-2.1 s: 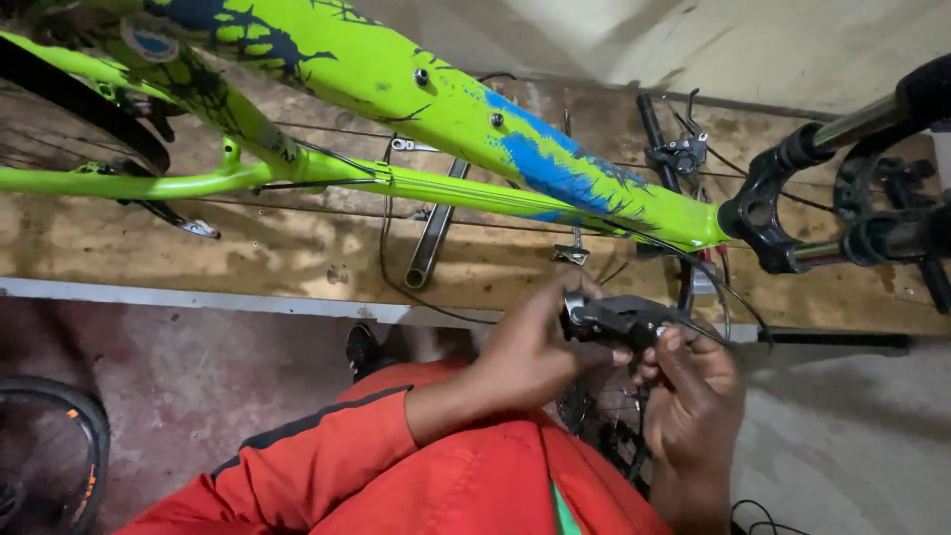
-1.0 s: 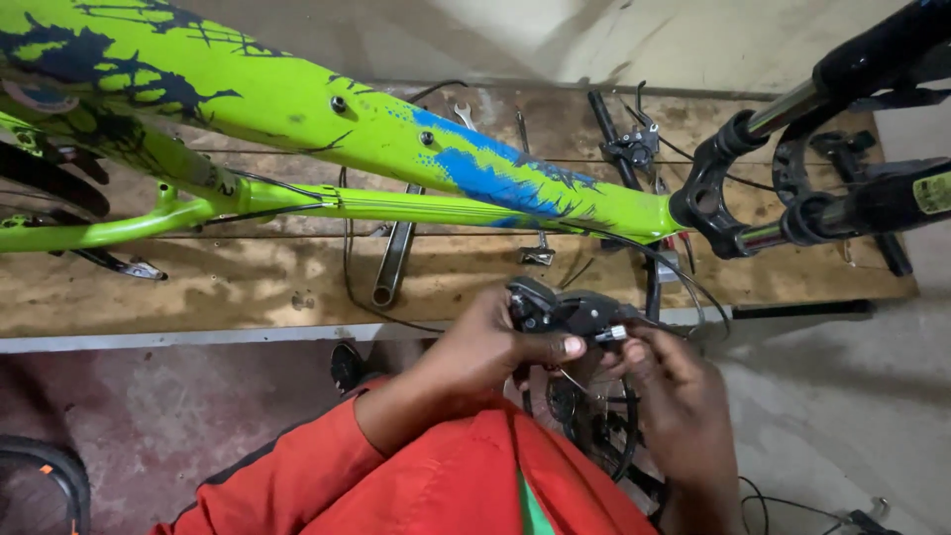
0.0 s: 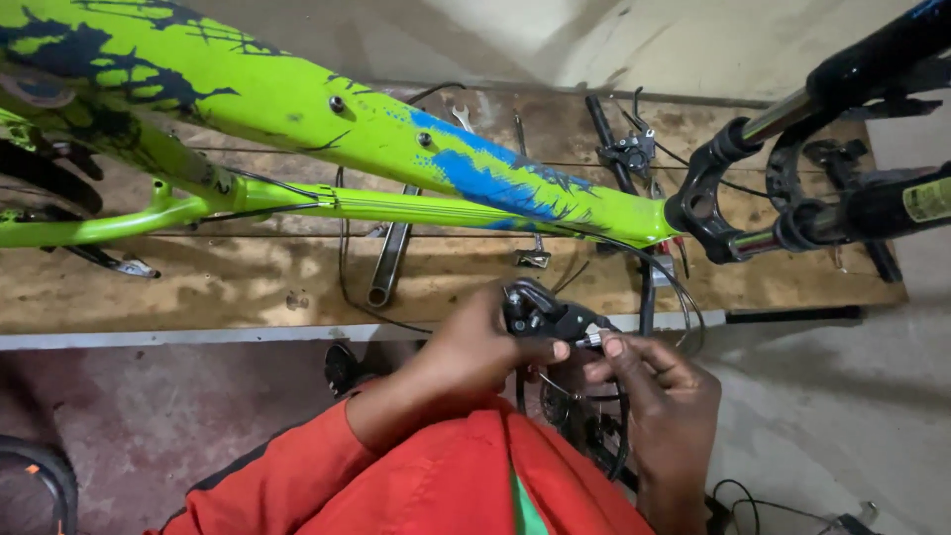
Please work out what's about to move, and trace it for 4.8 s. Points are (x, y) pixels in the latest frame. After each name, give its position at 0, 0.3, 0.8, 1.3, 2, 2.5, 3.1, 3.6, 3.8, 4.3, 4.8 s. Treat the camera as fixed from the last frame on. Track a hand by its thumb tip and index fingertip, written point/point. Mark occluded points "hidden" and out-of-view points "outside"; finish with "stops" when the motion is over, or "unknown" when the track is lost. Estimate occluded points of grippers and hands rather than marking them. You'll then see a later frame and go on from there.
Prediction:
black brake and gear shifter lever with cables: (559, 320) (570, 338) (612, 371) (594, 358) (559, 306) (667, 309) (745, 338) (680, 305) (639, 288) (606, 286) (608, 285)
red-handled pliers: (667, 253) (667, 253) (667, 253) (667, 253) hidden hidden hidden (770, 286) (734, 384) (689, 457) (641, 377)
left hand: (562, 350)/(546, 311) (562, 369)/(562, 323) (568, 394)/(589, 345) (599, 391)/(588, 350) (588, 328)/(577, 319) (695, 342)/(671, 321) (784, 360)/(758, 344) (714, 342)/(682, 320) (668, 318)/(640, 321) (630, 315)/(599, 267) (633, 317)/(625, 299)
right hand: (614, 339)/(601, 340) (619, 361)/(616, 349) (640, 384)/(629, 388) (630, 393)/(632, 434) (674, 222)/(677, 221) (692, 275)/(694, 278) (796, 324)/(795, 332) (799, 392)/(795, 404) (730, 403)/(736, 404) (703, 466)/(638, 435) (627, 389)/(615, 378)

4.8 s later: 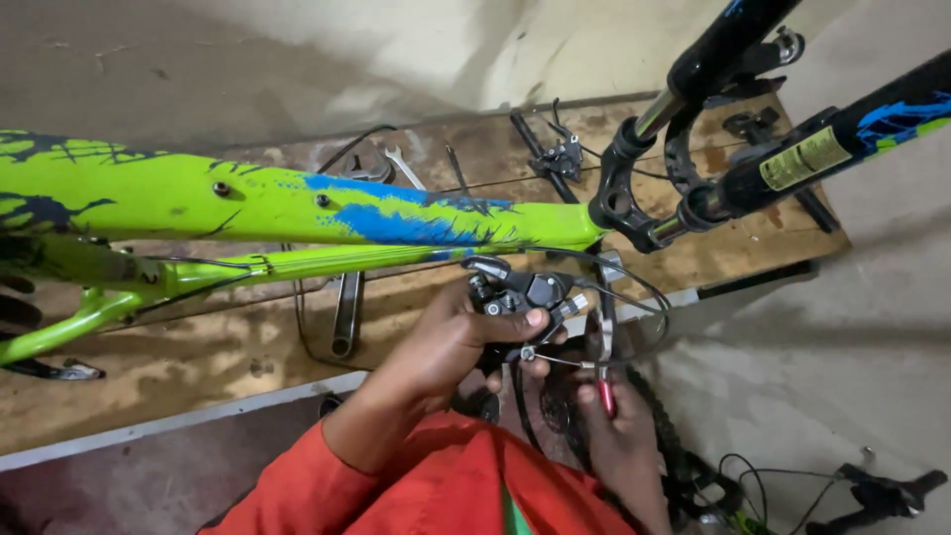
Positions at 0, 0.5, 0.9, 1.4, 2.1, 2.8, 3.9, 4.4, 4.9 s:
black brake and gear shifter lever with cables: (523, 296) (522, 306) (525, 310) (532, 323) (521, 322) (539, 334) (530, 331) (534, 340) (533, 339)
red-handled pliers: (603, 372) (591, 361) (593, 363) (596, 375) (587, 374) (585, 380) stops
left hand: (548, 322)/(544, 305) (541, 332)/(521, 306) (543, 333)/(517, 306) (551, 346)/(534, 328) (542, 345)/(519, 310) (518, 365)/(514, 310) (547, 357)/(498, 298) (556, 360)/(553, 365) (549, 362)/(548, 362)
right hand: (586, 387)/(577, 378) (573, 372)/(564, 380) (576, 377)/(569, 392) (578, 387)/(563, 376) (573, 388)/(566, 393) (565, 391)/(566, 421) (570, 396)/(558, 397) (574, 387)/(565, 380) (569, 388)/(564, 394)

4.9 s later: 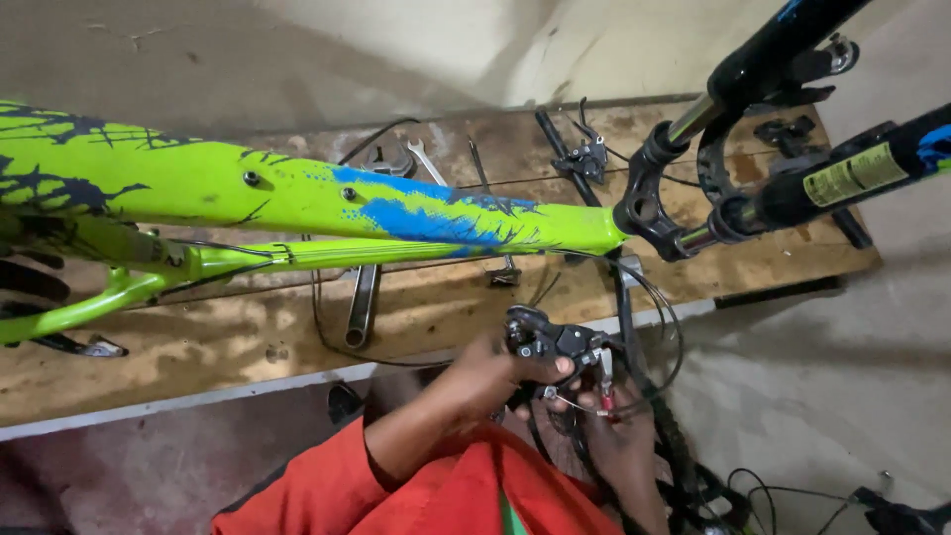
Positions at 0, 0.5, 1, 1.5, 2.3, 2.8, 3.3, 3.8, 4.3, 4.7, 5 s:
red-handled pliers: (606, 386) (603, 389) (598, 388) (598, 391) (592, 398) (594, 399) (591, 397) (578, 411) (585, 409) (590, 407) (595, 405)
left hand: (569, 365)/(567, 365) (572, 363)/(570, 366) (566, 365)/(561, 360) (562, 365)/(560, 363) (559, 376)/(539, 351) (562, 372)/(547, 345) (560, 370)/(562, 372) (561, 377)/(537, 341) (572, 374)/(569, 359) (562, 364)/(557, 353) (557, 353)/(553, 354)
right hand: (584, 391)/(577, 396) (588, 388)/(577, 377) (580, 396)/(572, 382) (580, 400)/(572, 374) (574, 403)/(562, 390) (574, 407)/(562, 391) (574, 402)/(571, 375) (535, 409)/(568, 366) (572, 410)/(581, 397) (563, 412)/(561, 401) (572, 406)/(566, 382)

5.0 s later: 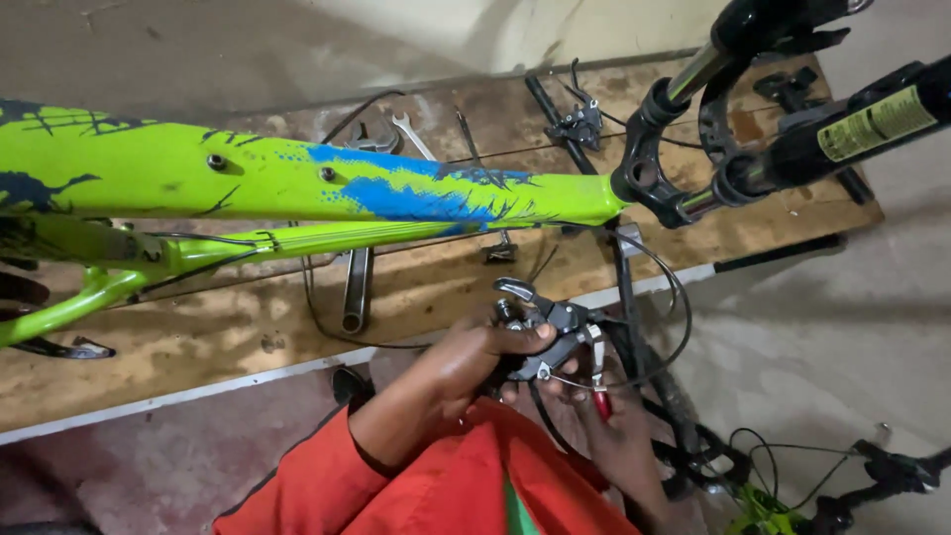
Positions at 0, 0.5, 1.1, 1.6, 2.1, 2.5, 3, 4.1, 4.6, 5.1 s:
red-handled pliers: (599, 379) (606, 378) (601, 374) (588, 372) (592, 377) (592, 381) (589, 379) (594, 379) (587, 377) (578, 385)
left hand: (559, 331)/(555, 331) (551, 332)/(548, 337) (552, 329)/(557, 338) (529, 345)/(535, 305) (550, 335)/(532, 306) (554, 341)/(546, 346) (549, 338)/(526, 301) (555, 336)/(557, 341) (535, 351)/(531, 301) (519, 353)/(526, 311)
right hand: (576, 381)/(568, 357) (587, 384)/(574, 387) (587, 395)/(581, 394) (573, 387)/(572, 417) (577, 393)/(583, 424) (575, 395)/(566, 410) (572, 397)/(568, 413) (571, 390)/(555, 392) (571, 393)/(563, 409) (563, 397)/(557, 421)

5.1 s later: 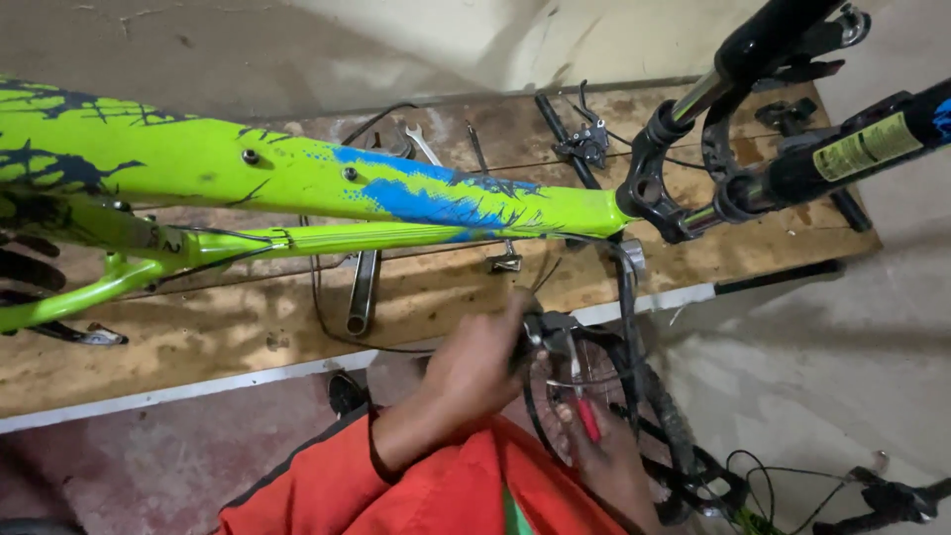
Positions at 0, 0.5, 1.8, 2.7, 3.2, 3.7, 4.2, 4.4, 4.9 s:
black brake and gear shifter lever with cables: (548, 330) (542, 328) (523, 312) (510, 320) (509, 318) (520, 311) (515, 312) (521, 310) (615, 315)
red-handled pliers: (580, 392) (578, 387) (578, 376) (552, 388) (475, 275) (450, 269) stops
left hand: (523, 356)/(532, 316) (538, 351)/(528, 314) (536, 330)/(511, 292) (524, 335)/(521, 338) (525, 339)/(518, 311) (528, 330)/(523, 298) (513, 326)/(498, 300) (525, 327)/(512, 300) (643, 345)/(610, 310)
right hand: (564, 404)/(558, 428) (563, 404)/(557, 433) (562, 390)/(551, 409) (538, 393)/(533, 402) (451, 315)/(459, 304) (431, 318)/(432, 313) (557, 341)/(558, 333) (594, 334)/(575, 322) (688, 314)/(673, 307)

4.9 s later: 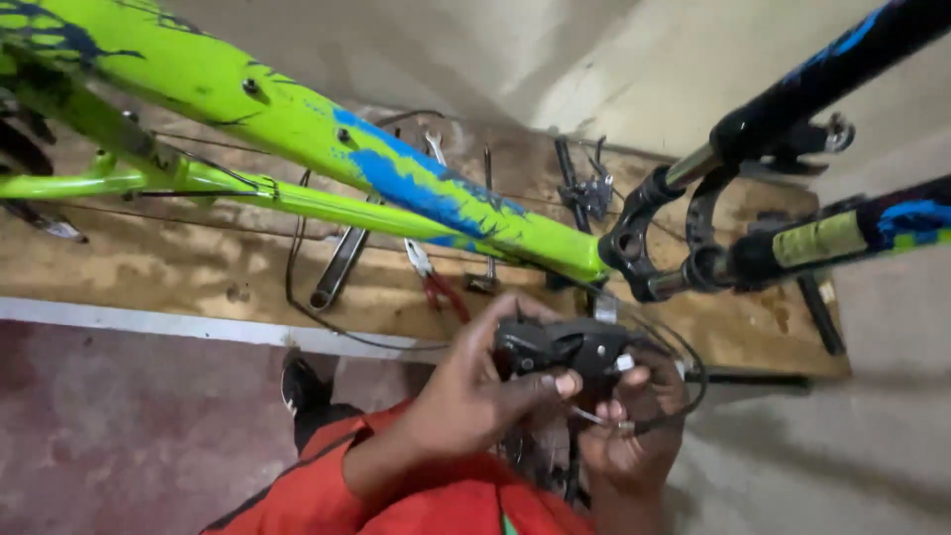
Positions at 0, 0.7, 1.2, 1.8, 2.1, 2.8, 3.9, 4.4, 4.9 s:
black brake and gear shifter lever with cables: (563, 349) (529, 333) (528, 346) (514, 357) (526, 364) (509, 361) (509, 354) stops
left hand: (575, 378)/(555, 338) (536, 353)/(525, 337) (543, 370)/(543, 361) (524, 372)/(537, 379) (531, 391)/(521, 373) (516, 387)/(504, 354) (501, 350)/(533, 399) (527, 406)/(507, 342) (531, 396)/(509, 349)
right hand: (635, 371)/(625, 362) (601, 353)/(586, 345) (598, 343)/(581, 382) (588, 373)/(568, 363) (586, 381)/(588, 388) (658, 442)/(639, 476) (568, 364)/(562, 357) (577, 385)/(577, 373) (606, 374)/(576, 373)

